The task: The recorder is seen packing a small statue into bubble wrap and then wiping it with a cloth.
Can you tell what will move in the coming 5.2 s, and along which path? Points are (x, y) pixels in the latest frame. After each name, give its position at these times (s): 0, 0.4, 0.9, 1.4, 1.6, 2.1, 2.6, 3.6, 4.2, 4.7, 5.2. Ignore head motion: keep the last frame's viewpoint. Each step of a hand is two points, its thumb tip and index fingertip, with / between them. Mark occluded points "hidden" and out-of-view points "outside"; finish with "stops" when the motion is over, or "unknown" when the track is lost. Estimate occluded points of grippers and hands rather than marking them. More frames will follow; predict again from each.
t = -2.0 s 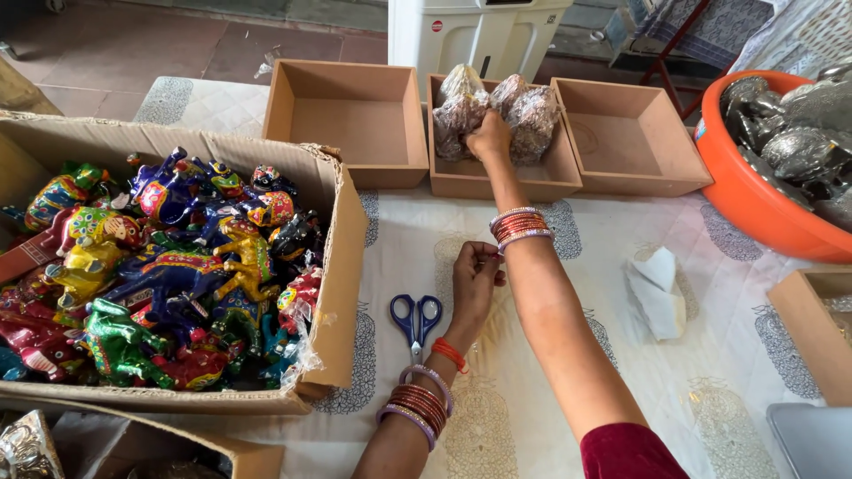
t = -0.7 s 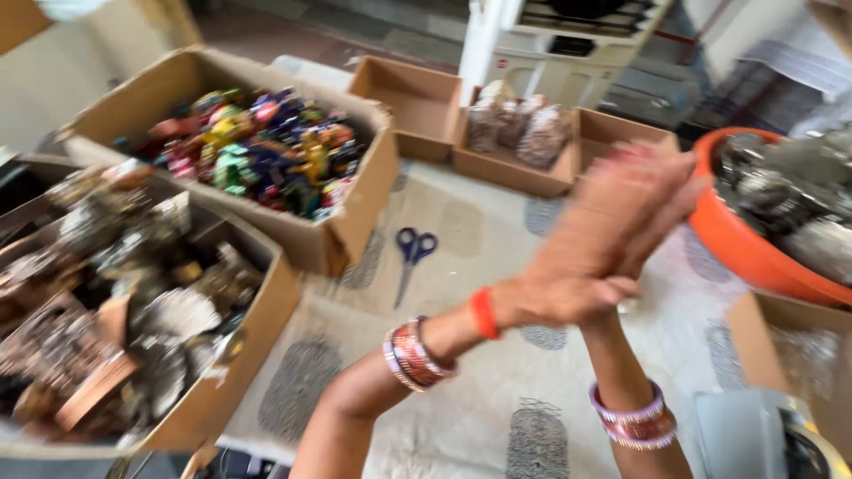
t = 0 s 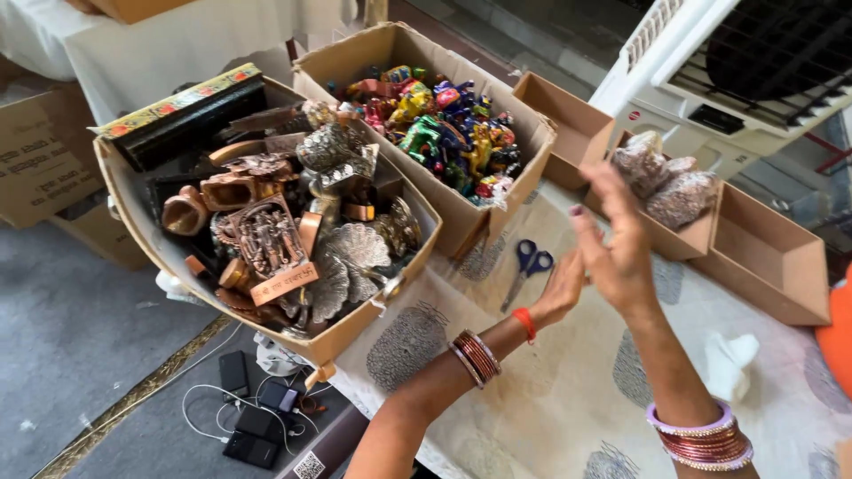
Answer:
small metallic deity statue: (397, 229) (397, 229) (407, 246) (588, 219) (641, 279) (736, 359) (735, 349) (721, 329) (706, 323) (712, 341) (723, 338)
white wiping cloth: (728, 363) (728, 363) (728, 363) (728, 363) (728, 363) (728, 363) (768, 377) (712, 322) (698, 332) (718, 341) (727, 346)
left hand: (588, 246)/(601, 235) (584, 256)/(595, 270) (587, 264)/(594, 279) (609, 266)/(617, 277) (595, 264)/(614, 270) (703, 340)/(715, 326) (700, 335)/(708, 315) (687, 316)/(695, 315) (669, 297)/(680, 298) (681, 311)/(693, 310) (692, 314)/(699, 316)
right hand: (581, 212)/(592, 169) (429, 240)/(419, 207) (417, 239)/(400, 215) (618, 223)/(616, 206) (645, 297)/(640, 286) (718, 372)/(706, 364) (739, 384)/(791, 376) (711, 353)/(729, 334) (698, 349)/(703, 338) (722, 349)/(732, 340) (739, 353)/(751, 343)

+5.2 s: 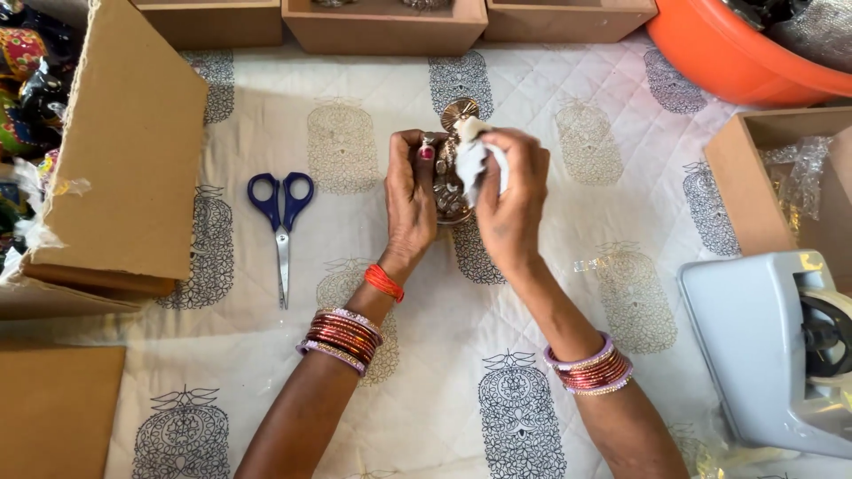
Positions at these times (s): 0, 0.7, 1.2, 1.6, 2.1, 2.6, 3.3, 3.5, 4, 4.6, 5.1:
small metallic deity statue: (451, 166) (461, 186) (459, 194) (461, 195) (466, 185) (467, 198) (499, 335) stops
white wiping cloth: (475, 157) (466, 148) (464, 166) (485, 163) (490, 150) (535, 124) (455, 125) (442, 161) (430, 159) (421, 152) (436, 169)
left hand: (423, 148)/(431, 144) (438, 152)/(445, 146) (451, 159)/(464, 148) (448, 167)/(464, 146) (459, 166)/(464, 140) (426, 177)/(440, 158) (445, 148)/(422, 76) (431, 154)/(424, 85) (408, 179)/(410, 169) (403, 193)/(400, 182) (411, 197)/(399, 175)
right hand: (486, 160)/(486, 143) (474, 161)/(471, 147) (464, 176)/(466, 156) (467, 160)/(494, 142) (485, 160)/(488, 135) (597, 113)/(577, 102) (482, 191)/(504, 102) (500, 138)/(508, 80) (486, 108)/(455, 109) (468, 139)/(458, 137) (471, 143)/(457, 133)

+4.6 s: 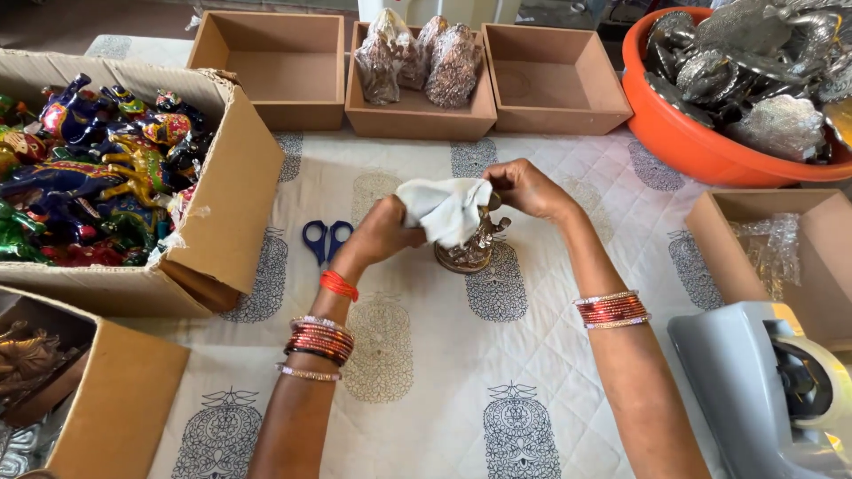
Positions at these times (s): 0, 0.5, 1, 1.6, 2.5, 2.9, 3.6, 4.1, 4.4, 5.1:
white wiping cloth: (445, 209) (457, 223) (454, 221) (428, 194) (429, 223) (450, 240) (432, 219) (459, 252) (502, 249) (508, 240)
left hand: (429, 237)/(426, 229) (435, 240)/(426, 223) (426, 230)/(418, 223) (399, 191)/(408, 177) (418, 208)/(423, 199) (441, 216)/(447, 203) (423, 208)/(417, 187) (436, 218)/(435, 208) (452, 259)/(475, 235) (471, 266)/(475, 257)
right hand: (483, 197)/(475, 195) (485, 201)/(474, 193) (484, 203)/(474, 195) (490, 164)/(474, 157) (471, 253)/(478, 249) (491, 283)/(499, 277) (478, 254)/(485, 249) (522, 266)/(516, 258) (545, 208)/(542, 197) (502, 204)/(493, 200)

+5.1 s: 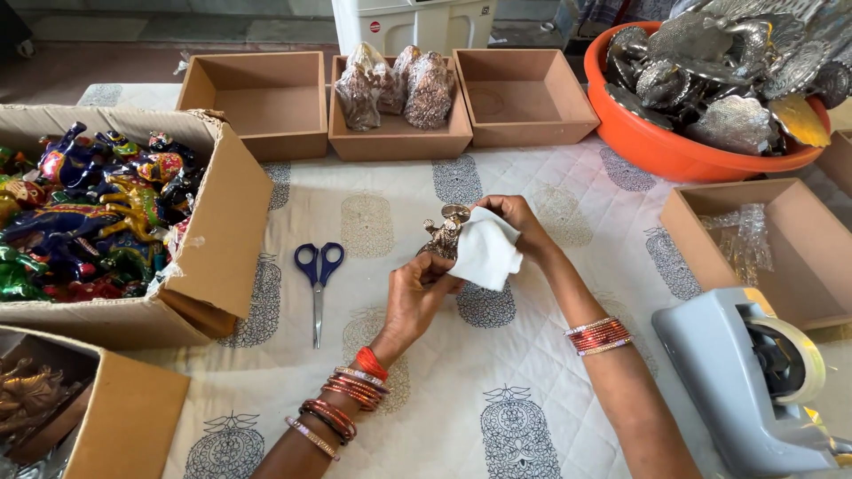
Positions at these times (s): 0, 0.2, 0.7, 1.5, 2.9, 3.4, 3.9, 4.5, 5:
white wiping cloth: (486, 249) (492, 258) (472, 265) (484, 255) (482, 274) (476, 274) (468, 279) (463, 279) (488, 279)
left hand: (451, 274)/(454, 266) (448, 281)/(452, 277) (433, 273)/(437, 267) (439, 274)/(440, 270) (438, 261)/(453, 257) (435, 251)/(445, 246) (436, 252)/(444, 248) (425, 247)/(432, 244) (464, 290)/(465, 285)
right hand: (479, 216)/(470, 212) (484, 220)/(475, 214) (481, 224)/(473, 219) (484, 224)/(479, 220) (516, 251)/(510, 244) (503, 258)/(498, 249) (493, 258)/(489, 253) (502, 260)/(489, 252) (503, 257)/(495, 249)

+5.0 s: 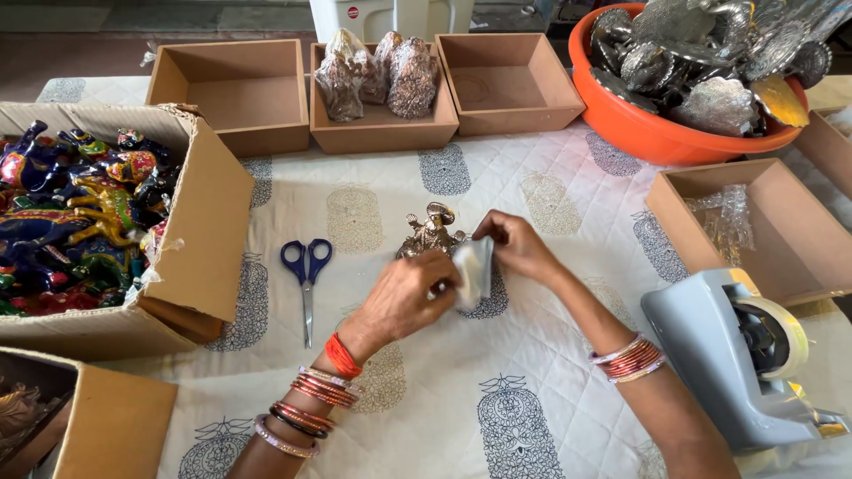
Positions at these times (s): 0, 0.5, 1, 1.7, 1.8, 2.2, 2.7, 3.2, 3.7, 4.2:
small metallic deity statue: (430, 236) (430, 236) (436, 245) (394, 281) (390, 286) (398, 285) (413, 237) (422, 219) (416, 214) (415, 215)
white wiping cloth: (473, 271) (488, 245) (460, 267) (442, 231) (446, 230) (441, 223) (451, 202) (467, 210) (461, 217) (457, 217)
left hand: (448, 285)/(450, 280) (405, 261)/(391, 244) (440, 283)/(415, 234) (438, 284)/(414, 237) (438, 284)/(415, 239) (445, 284)/(425, 253) (468, 279)/(435, 234) (475, 273)/(445, 235) (468, 274)/(436, 231) (466, 272)/(430, 231)
right hand: (486, 247)/(478, 240) (499, 214)/(495, 208) (462, 249)/(451, 252) (452, 267)/(428, 240) (455, 265)/(435, 244) (443, 246)/(429, 226) (454, 204)/(459, 202) (470, 204)/(474, 207) (457, 207)/(462, 207) (451, 211)/(460, 212)

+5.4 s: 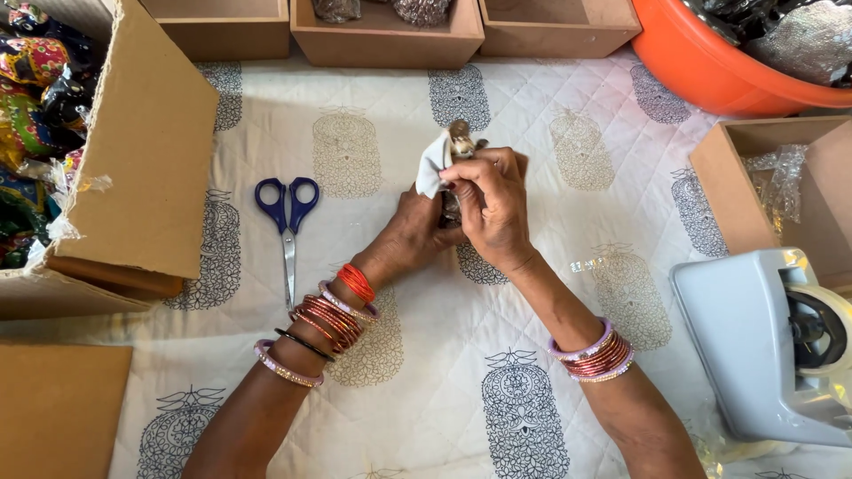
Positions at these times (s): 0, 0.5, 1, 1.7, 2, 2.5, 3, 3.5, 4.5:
small metallic deity statue: (457, 170) (454, 161) (460, 185) (466, 181) (455, 213) (463, 187) (465, 184) (466, 193) (430, 161)
white wiping cloth: (434, 164) (503, 139) (477, 130) (480, 125) (473, 141) (480, 139) (494, 125) (465, 142) (463, 163)
left hand: (478, 228)/(460, 173) (467, 211)/(449, 163) (473, 231)/(456, 176) (475, 231)/(460, 185) (474, 239)/(471, 189) (477, 232)/(459, 187) (469, 231)/(461, 180) (463, 229)/(464, 181) (408, 186)/(406, 147)
right hand: (450, 174)/(450, 168) (514, 141)/(519, 135) (493, 146)/(486, 128) (504, 139)/(496, 132) (462, 170)/(464, 161) (513, 145)/(504, 139) (513, 140)/(521, 119) (498, 156)/(474, 147) (462, 177)/(451, 157)

